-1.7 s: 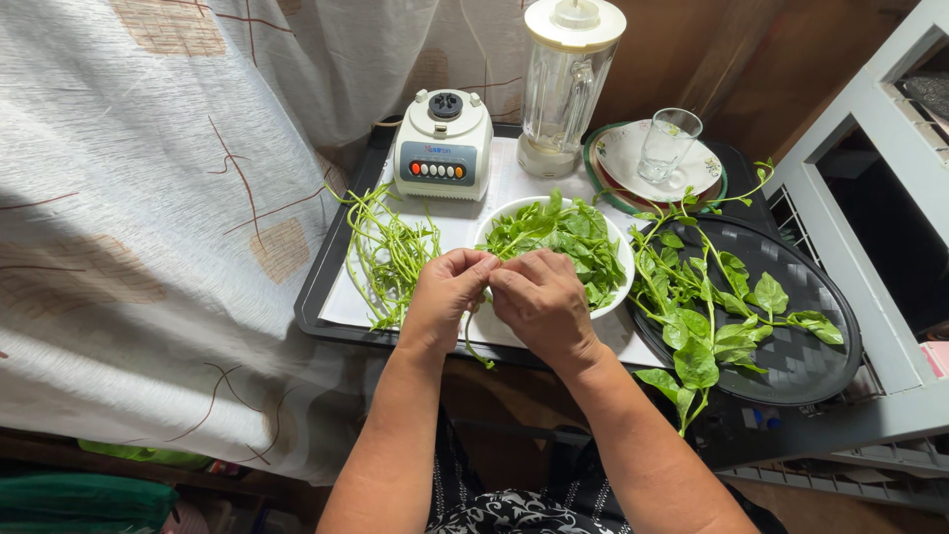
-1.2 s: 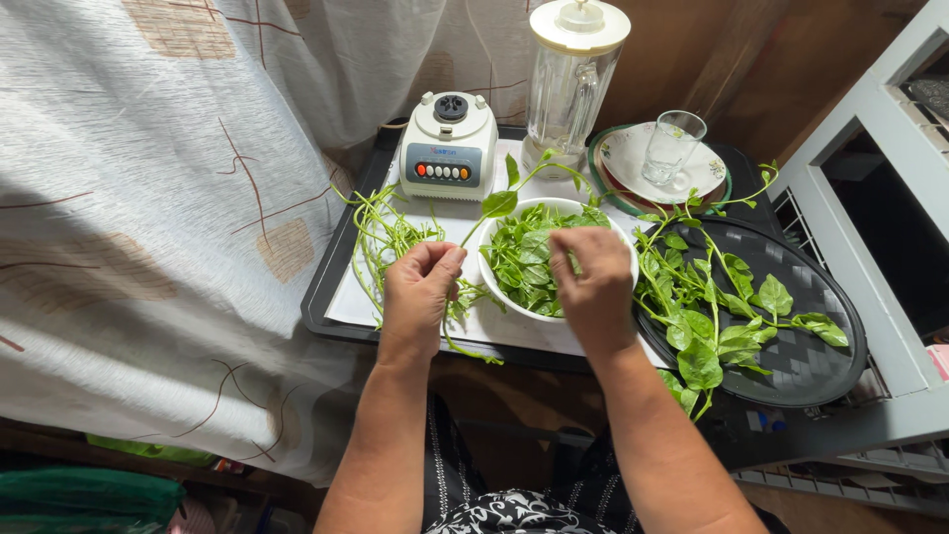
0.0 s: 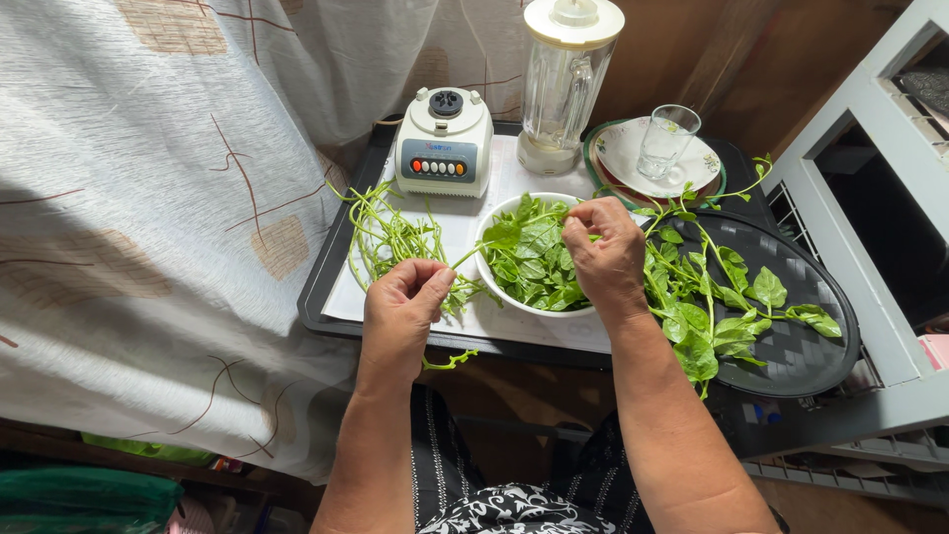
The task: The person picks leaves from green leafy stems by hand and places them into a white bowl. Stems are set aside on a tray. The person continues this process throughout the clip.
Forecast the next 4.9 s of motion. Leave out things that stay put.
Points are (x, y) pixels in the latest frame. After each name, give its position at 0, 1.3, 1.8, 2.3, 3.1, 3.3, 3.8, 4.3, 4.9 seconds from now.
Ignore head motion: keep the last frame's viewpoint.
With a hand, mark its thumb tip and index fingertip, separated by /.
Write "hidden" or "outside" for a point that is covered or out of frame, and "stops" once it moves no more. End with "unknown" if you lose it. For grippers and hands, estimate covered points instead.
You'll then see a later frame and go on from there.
leafy green stem: (463, 260) (464, 271) (467, 275) (474, 276) (469, 272) (470, 272) (473, 279) (471, 277) (457, 277)
left hand: (451, 275)/(450, 274) (460, 274)/(461, 274) (466, 280)/(463, 281) (476, 281)/(472, 281) (474, 273)/(468, 275) (475, 271)/(470, 273) (480, 276)/(476, 277) (480, 272)/(474, 274) (464, 261)/(468, 264)
right hand: (569, 220)/(570, 220) (547, 244)/(547, 237) (562, 214)/(562, 199) (525, 273)/(524, 257) (570, 226)/(566, 204) (532, 250)/(524, 231) (500, 270)/(502, 262) (509, 276)/(512, 264) (576, 214)/(575, 197)

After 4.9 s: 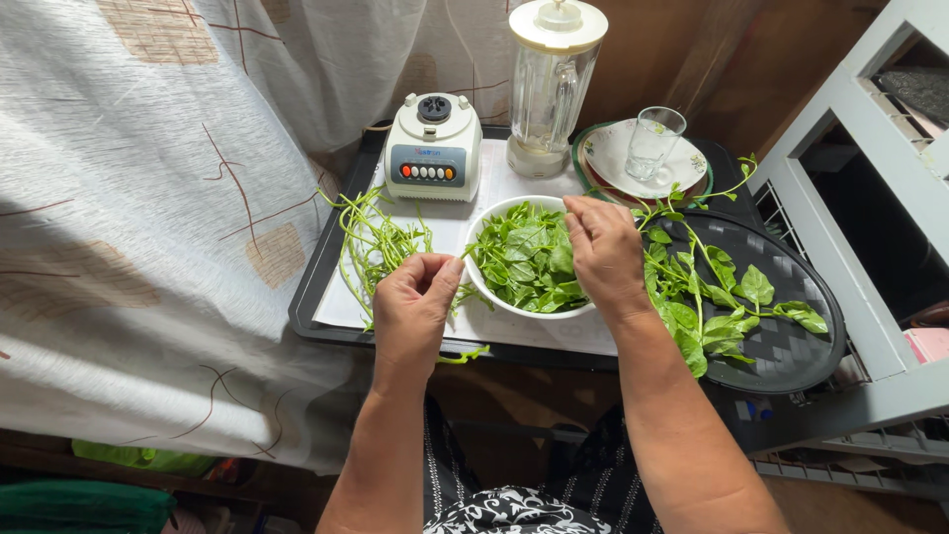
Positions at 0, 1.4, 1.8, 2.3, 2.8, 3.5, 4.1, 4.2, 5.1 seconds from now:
leafy green stem: (449, 279) (395, 266) hidden hidden hidden hidden hidden hidden hidden
long leafy green vine: (695, 326) (695, 326) (695, 326) (695, 326) (695, 326) (695, 326) (695, 326) (695, 326) (711, 250)
left hand: (455, 263)/(460, 265) (381, 229)/(378, 224) (404, 234)/(401, 229) (552, 288)/(532, 234) (553, 302)/(535, 264) (549, 279)/(538, 233) (608, 289)/(622, 273) (637, 304)/(645, 294) (654, 352)/(643, 341)
right hand: (566, 214)/(565, 198) (426, 288)/(420, 266) (455, 300)/(449, 280) (559, 273)/(602, 224) (550, 283)/(568, 246) (567, 274)/(579, 239) (712, 304)/(718, 288) (703, 309)/(712, 292) (697, 250)/(728, 217)

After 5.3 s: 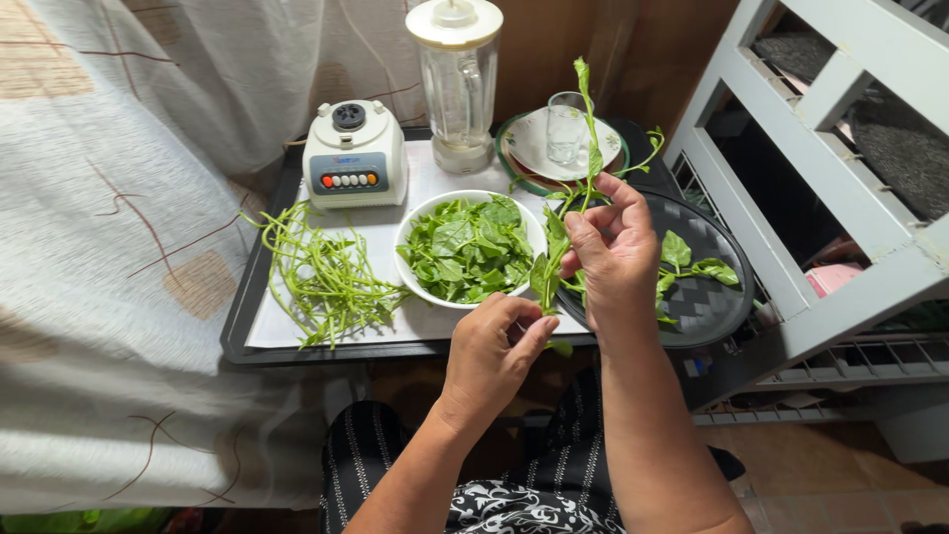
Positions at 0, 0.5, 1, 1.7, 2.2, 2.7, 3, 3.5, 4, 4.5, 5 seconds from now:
long leafy green vine: (581, 208) (479, 207) (444, 198) (381, 191) (368, 201) (360, 194) (354, 195) (386, 198) (396, 189) (366, 192) (358, 190)
left hand: (551, 325)/(537, 318) (458, 287)/(455, 284) (428, 284)/(425, 280) (385, 265)/(389, 264) (384, 250)/(388, 251) (378, 246)/(383, 246) (376, 248)/(381, 247) (398, 256)/(402, 257) (408, 260)/(411, 258) (387, 260)/(391, 258) (383, 261)/(391, 259)
right hand: (570, 218)/(595, 182) (472, 274)/(468, 260) (432, 281)/(432, 269) (473, 220)/(469, 203) (426, 308)/(413, 288) (453, 267)/(450, 261) (476, 224)/(473, 213) (419, 269)/(410, 252) (427, 280)/(426, 269) (466, 234)/(459, 220) (413, 293)/(401, 278)

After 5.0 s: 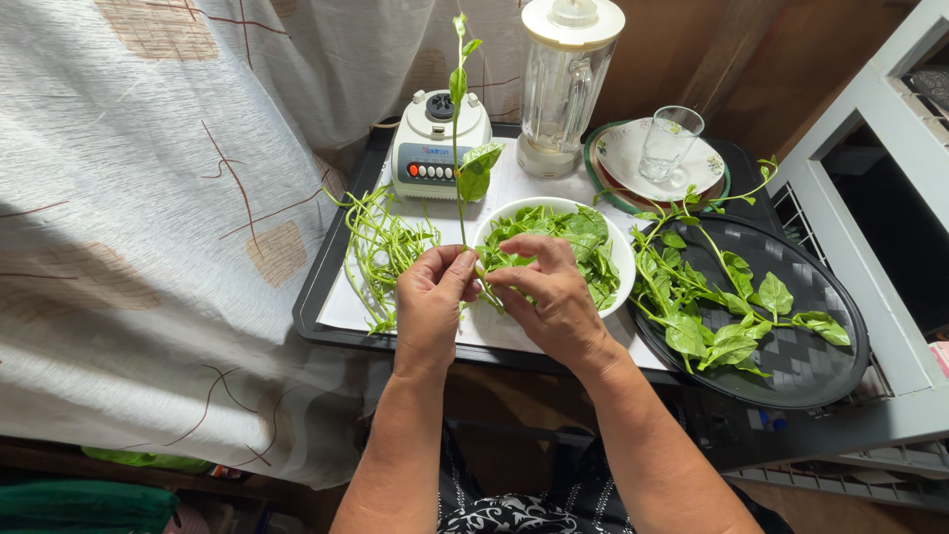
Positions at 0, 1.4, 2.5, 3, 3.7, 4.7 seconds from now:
long leafy green vine: (458, 178) (535, 190) (526, 210) (513, 225) (521, 226) (542, 229)
left hand: (469, 255)/(475, 253) (506, 294)/(508, 290) (495, 283)/(499, 284) (488, 285)/(494, 289) (493, 292)/(499, 298) (513, 302)/(512, 299)
right hand: (497, 293)/(489, 277) (521, 249)/(522, 226) (535, 264)/(546, 248) (503, 280)/(508, 264) (508, 281)/(514, 274) (528, 283)/(528, 272)

